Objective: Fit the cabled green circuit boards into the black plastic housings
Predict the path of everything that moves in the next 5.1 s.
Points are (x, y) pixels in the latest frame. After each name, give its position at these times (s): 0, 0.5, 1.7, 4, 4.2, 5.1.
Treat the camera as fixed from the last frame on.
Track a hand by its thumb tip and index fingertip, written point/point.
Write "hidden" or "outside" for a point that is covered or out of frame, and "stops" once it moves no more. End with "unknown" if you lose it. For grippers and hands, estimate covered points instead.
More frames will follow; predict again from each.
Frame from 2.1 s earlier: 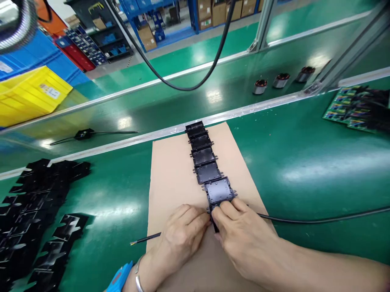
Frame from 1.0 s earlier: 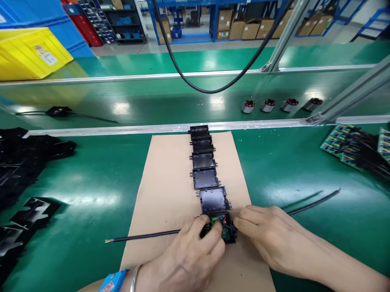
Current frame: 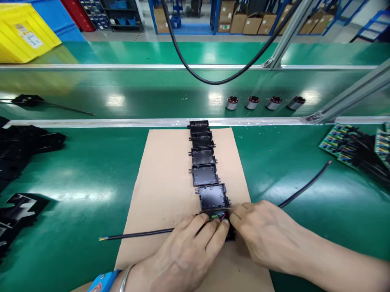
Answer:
black plastic housing: (219, 222) (221, 224) (216, 227) (184, 91) stops
cabled green circuit board: (218, 217) (219, 217) (216, 226) hidden hidden hidden
cabled green circuit board: hidden hidden hidden (366, 136) (323, 155) (278, 112)
cabled green circuit board: hidden hidden hidden (362, 142) (319, 181) (302, 146)
cabled green circuit board: hidden hidden hidden (369, 147) (331, 213) (345, 189)
left hand: (210, 244)/(226, 228) (215, 250)/(224, 234) (186, 248)/(194, 220) (204, 155)/(203, 149) (387, 174)/(345, 161) outside/(306, 136)
right hand: (248, 231)/(237, 232) (242, 223)/(239, 234) (251, 227)/(238, 221) outside (343, 217)/(359, 213) unknown

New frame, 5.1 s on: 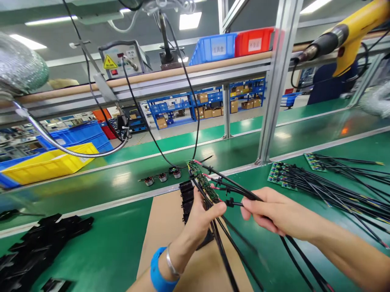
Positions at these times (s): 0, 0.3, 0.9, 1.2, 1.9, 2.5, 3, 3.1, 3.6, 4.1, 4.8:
cabled green circuit board: (195, 168) (209, 189) (223, 231) (224, 236) (230, 260) (227, 250) (211, 240) (208, 237) (194, 228) (199, 228) (199, 235)
cabled green circuit board: (200, 178) (212, 207) (226, 252) (227, 260) (227, 266) (228, 272) (211, 263) (209, 257) stops
cabled green circuit board: (207, 188) (214, 227) (230, 274) (230, 278) (233, 286) outside (211, 274) stops
cabled green circuit board: (213, 199) (215, 248) outside (234, 291) hidden hidden hidden hidden hidden hidden hidden
left hand: (222, 207)/(212, 184) (202, 237)/(208, 240) (228, 279)/(231, 283) (229, 283)/(229, 282) unknown
right hand: (241, 199)/(248, 219) (261, 211)/(277, 220) (223, 234)/(225, 237) (231, 259)/(235, 254) (238, 270)/(224, 268) (230, 265)/(224, 260) (219, 240)/(225, 244) (213, 238)/(220, 241) (206, 227)/(203, 230) (206, 227)/(198, 228) (206, 238)/(205, 238)

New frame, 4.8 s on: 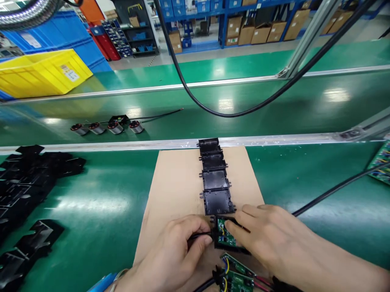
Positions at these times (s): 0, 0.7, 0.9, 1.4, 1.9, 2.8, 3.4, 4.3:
black plastic housing: (228, 234) (224, 233) (222, 233) (220, 231) (237, 233) (239, 233) (239, 231) (236, 234)
cabled green circuit board: (227, 233) (225, 234) (222, 234) (220, 231) (238, 232) (238, 227) (239, 231) (236, 237)
left hand: (206, 236)/(211, 240) (207, 227)/(208, 240) (203, 232)/(208, 239) (199, 231)/(209, 237) (224, 233)/(240, 236) (227, 242)/(246, 232) (222, 235)/(240, 225) (219, 235)/(244, 231)
right hand: (239, 240)/(236, 241) (231, 234)/(232, 239) (230, 243)/(228, 242) (232, 250)/(234, 253) (273, 237)/(266, 239) (261, 235)/(268, 254) (263, 238)/(254, 241) (261, 239)/(250, 230)

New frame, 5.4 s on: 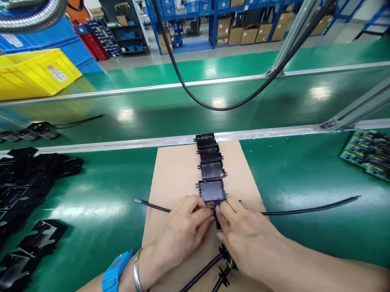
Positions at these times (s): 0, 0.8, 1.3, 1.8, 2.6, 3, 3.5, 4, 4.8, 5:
black plastic housing: (218, 216) (236, 213) (248, 223) (195, 104) stops
black plastic housing: (211, 191) (211, 191) (211, 191) (211, 191) (211, 191) (211, 191) (224, 214) (223, 215) (218, 216) (218, 216)
cabled green circuit board: (239, 241) (239, 241) (239, 241) (239, 241) (226, 227) (225, 222) (223, 216) (223, 217) (218, 216) (218, 218)
cabled green circuit board: (239, 258) (239, 258) (239, 258) (239, 258) (228, 241) (227, 248) stops
left hand: (207, 215)/(214, 217) (215, 240)/(233, 216) (182, 218)/(186, 217) (189, 132)/(187, 120) (226, 238)/(219, 245) (220, 215)/(219, 223) (213, 230)/(212, 220) (203, 224)/(213, 216) (209, 227)/(220, 202) (209, 227)/(218, 203)
right hand: (221, 230)/(223, 229) (237, 220)/(233, 211) (287, 209)/(275, 207) (248, 129)/(242, 126) (250, 226)/(236, 213) (237, 216)/(222, 204) (234, 205)/(233, 211) (235, 213)/(235, 220) (235, 218)/(229, 220) (236, 219)/(225, 216)

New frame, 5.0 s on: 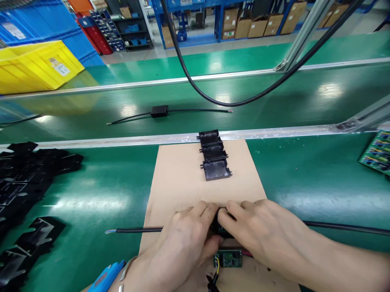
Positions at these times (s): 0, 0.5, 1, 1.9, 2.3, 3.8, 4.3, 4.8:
black plastic housing: (221, 224) (224, 222) (224, 220) (220, 219) (229, 222) (231, 218) stops
cabled green circuit board: (220, 225) (223, 222) (224, 222) (219, 220) (230, 224) (231, 217) (231, 217) (231, 214)
left hand: (211, 235)/(221, 209) (208, 230)/(211, 219) (204, 220)/(217, 217) (200, 230)/(212, 213) (209, 234)/(224, 221) (219, 237)/(230, 236) (218, 238)/(229, 234) (218, 238)/(238, 222)
right hand: (240, 227)/(229, 224) (235, 220)/(230, 224) (228, 220)/(229, 226) (227, 237)/(233, 240) (255, 230)/(238, 226) (255, 223)/(265, 239) (263, 221)/(259, 231) (264, 221)/(259, 228)

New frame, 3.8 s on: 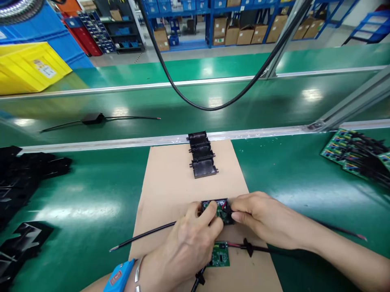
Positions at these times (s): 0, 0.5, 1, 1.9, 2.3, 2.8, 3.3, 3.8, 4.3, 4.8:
left hand: (206, 229)/(216, 228) (205, 230)/(215, 226) (204, 230)/(223, 214) (218, 229)/(222, 221) (217, 226)/(229, 207) (211, 226)/(226, 217) (213, 226)/(227, 213) (210, 226)/(229, 213) (214, 224)/(226, 215) (215, 225)/(228, 211)
right hand: (236, 213)/(244, 226) (243, 211)/(241, 220) (245, 211)/(241, 218) (244, 212)/(231, 210) (239, 215)/(234, 215) (242, 208)/(232, 211) (239, 208)/(231, 210) (239, 212)/(229, 204) (233, 221)/(223, 195) (231, 221)/(222, 196)

